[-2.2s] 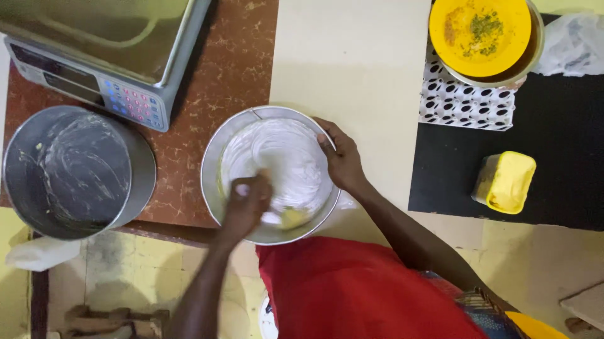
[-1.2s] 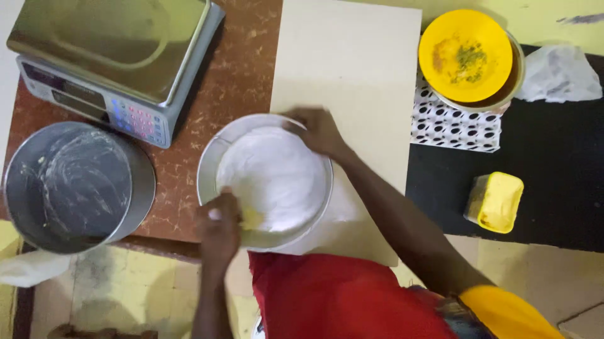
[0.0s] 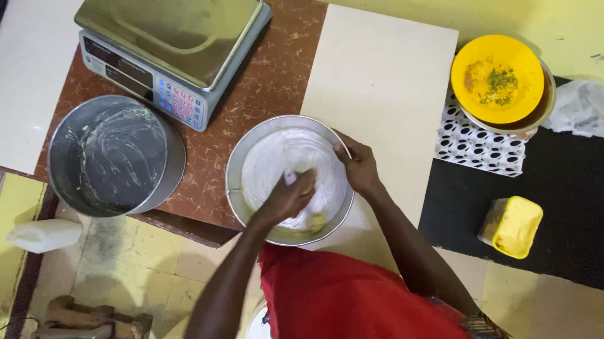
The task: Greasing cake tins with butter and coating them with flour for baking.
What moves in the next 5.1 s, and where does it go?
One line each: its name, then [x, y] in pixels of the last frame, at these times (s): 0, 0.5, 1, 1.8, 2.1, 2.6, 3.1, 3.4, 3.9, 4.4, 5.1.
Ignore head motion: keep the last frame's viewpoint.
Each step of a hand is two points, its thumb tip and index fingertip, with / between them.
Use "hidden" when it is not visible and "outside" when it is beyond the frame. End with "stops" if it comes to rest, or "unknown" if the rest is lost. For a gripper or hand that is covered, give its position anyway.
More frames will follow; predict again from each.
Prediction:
silver round cake tin: [291, 180] [289, 179] [287, 176] [288, 171] [291, 174] [293, 177] [292, 169] [291, 168] [292, 167] [291, 162] [298, 154]
pastry brush with pale handle: [304, 201] [276, 139] [266, 184] [266, 213] [265, 146] [274, 212] [266, 178] [268, 188] [291, 153] [278, 142] [316, 145]
left hand: [314, 170]/[300, 194] [243, 130]/[263, 130] [271, 176]/[271, 198] [271, 204]/[274, 208] [240, 135]/[255, 125] [261, 215]/[265, 206] [264, 179]/[262, 172] [262, 224]/[265, 212] [301, 169]/[308, 173] [274, 161]/[269, 169] [308, 161]/[299, 160]
right hand: [333, 144]/[329, 127] [334, 145]/[330, 130] [332, 144]/[328, 127] [336, 141]/[334, 126] [340, 143]/[337, 129] [342, 146]/[339, 132] [347, 146]/[345, 133] [347, 149]/[344, 134] [346, 146]/[346, 132] [347, 145]/[348, 131] [355, 153]/[359, 137]

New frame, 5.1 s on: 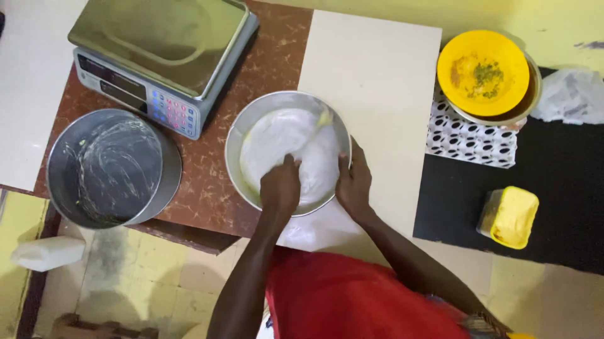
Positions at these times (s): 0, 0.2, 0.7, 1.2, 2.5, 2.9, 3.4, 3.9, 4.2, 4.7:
silver round cake tin: [288, 153] [311, 157] [311, 182] [312, 182] [304, 166] [305, 163] [296, 158] stops
pastry brush with pale handle: [306, 144] [319, 141] [330, 181] [333, 192] [322, 157] [325, 170] [324, 172] [297, 144] [321, 179] [314, 143]
left hand: [298, 160]/[290, 160] [311, 156]/[303, 156] [316, 196]/[307, 192] [324, 203]/[314, 203] [316, 172]/[318, 179] [309, 187]/[316, 173] [317, 187]/[315, 182] [297, 156]/[302, 163] [310, 188]/[310, 183] [315, 155]/[309, 150]
right hand: [343, 149]/[347, 133] [347, 190]/[372, 173] [362, 123]/[336, 122] [359, 125]/[340, 128] [363, 171]/[364, 154] [355, 116]/[341, 112] [347, 109]/[335, 109] stops

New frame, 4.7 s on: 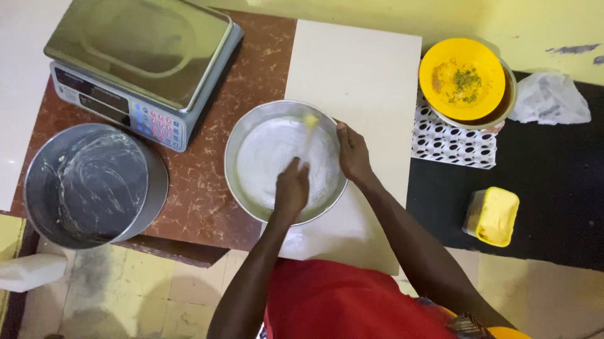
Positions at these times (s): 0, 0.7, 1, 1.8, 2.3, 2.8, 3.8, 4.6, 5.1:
silver round cake tin: [287, 163] [305, 172] [307, 173] [304, 173] [303, 173] [301, 168] [310, 169] [311, 167] [311, 163]
pastry brush with pale handle: [305, 151] [307, 150] [315, 159] [329, 179] [312, 155] [296, 147] [309, 162] [326, 154] [310, 138]
left hand: [306, 162]/[300, 157] [305, 163]/[307, 165] [310, 175]/[314, 179] [317, 193]/[316, 188] [313, 170]/[314, 172] [294, 159]/[292, 159] [308, 175]/[316, 180] [326, 168]/[325, 177] [304, 148]/[299, 148]
right hand: [340, 119]/[325, 115] [352, 200]/[365, 178] [374, 161]/[375, 150] [343, 111]/[326, 112] [345, 112]/[329, 113] [354, 118]/[339, 114] [343, 119]/[333, 115] [352, 109]/[340, 112] [377, 146]/[367, 137]

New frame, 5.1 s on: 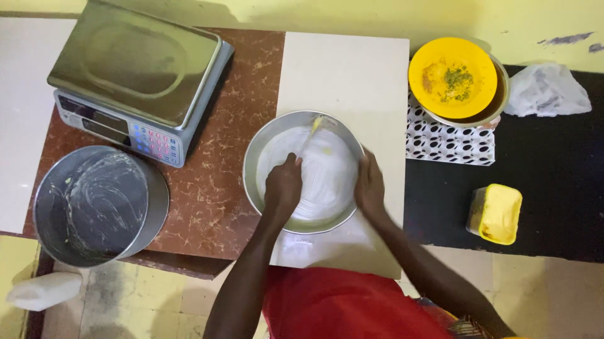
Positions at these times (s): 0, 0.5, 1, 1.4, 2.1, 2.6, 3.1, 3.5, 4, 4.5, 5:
silver round cake tin: [305, 172] [315, 166] [311, 172] [314, 170] [308, 168] [296, 172] [298, 171] [291, 173] [291, 172] [291, 169] [284, 172]
pastry brush with pale handle: [304, 147] [337, 168] [311, 202] [311, 172] [312, 145] [320, 180] [297, 178] [282, 159] [311, 165] [317, 162] [313, 166]
left hand: [297, 157]/[294, 157] [329, 178]/[325, 176] [300, 212]/[297, 220] [298, 184]/[297, 193] [309, 156]/[303, 155] [316, 193]/[313, 188] [296, 200]/[294, 185] [291, 175]/[294, 171] [303, 186]/[306, 175] [314, 182]/[316, 170] [309, 182]/[307, 174]
right hand: [367, 151]/[358, 142] [376, 123]/[366, 118] [341, 113]/[329, 124] [346, 113]/[330, 114] [348, 118]/[340, 114] [354, 170]/[359, 165] [320, 116]/[312, 111] [336, 125]/[325, 121] [338, 127]/[325, 124] [339, 129]/[327, 122] [331, 194]/[343, 171]

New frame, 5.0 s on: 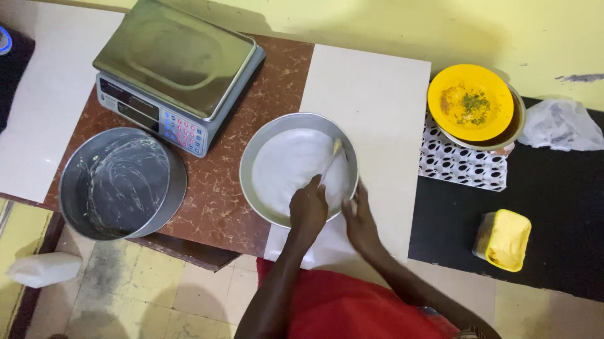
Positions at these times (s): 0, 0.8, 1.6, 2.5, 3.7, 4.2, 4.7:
silver round cake tin: [299, 170] [310, 176] [309, 175] [325, 180] [315, 183] stops
pastry brush with pale handle: [327, 169] [330, 175] [313, 158] [339, 197] [289, 171] [339, 189] [299, 204]
left hand: [321, 184]/[320, 177] [316, 190]/[321, 180] [309, 178]/[311, 179] [325, 207]/[327, 203] [301, 193]/[296, 175] [333, 189]/[340, 194] [310, 211]/[305, 218]
right hand: [342, 196]/[356, 177] [340, 112]/[325, 121] [360, 132]/[345, 131] [346, 122]/[335, 123] [362, 137]/[349, 134] stops

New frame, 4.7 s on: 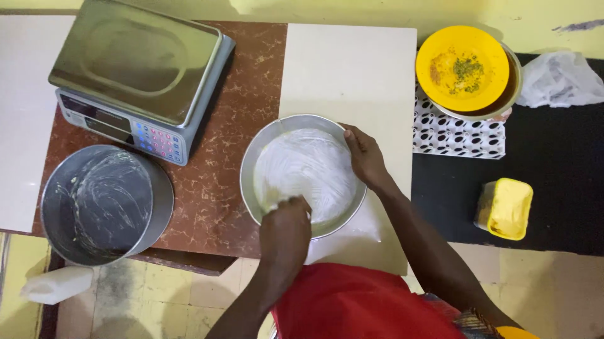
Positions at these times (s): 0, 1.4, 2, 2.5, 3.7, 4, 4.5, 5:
pastry brush with pale handle: [291, 204] [456, 230] [509, 204] [527, 188] hidden hidden hidden hidden
left hand: [303, 210]/[298, 218] [356, 269]/[355, 217] [393, 262]/[374, 229] [399, 337]/[364, 309] outside outside outside outside
right hand: [346, 127]/[332, 122] [451, 247]/[422, 237] [515, 219]/[510, 232] [526, 192]/[531, 216] outside [370, 335]/[366, 315] [343, 315]/[350, 298] [315, 312]/[315, 300]

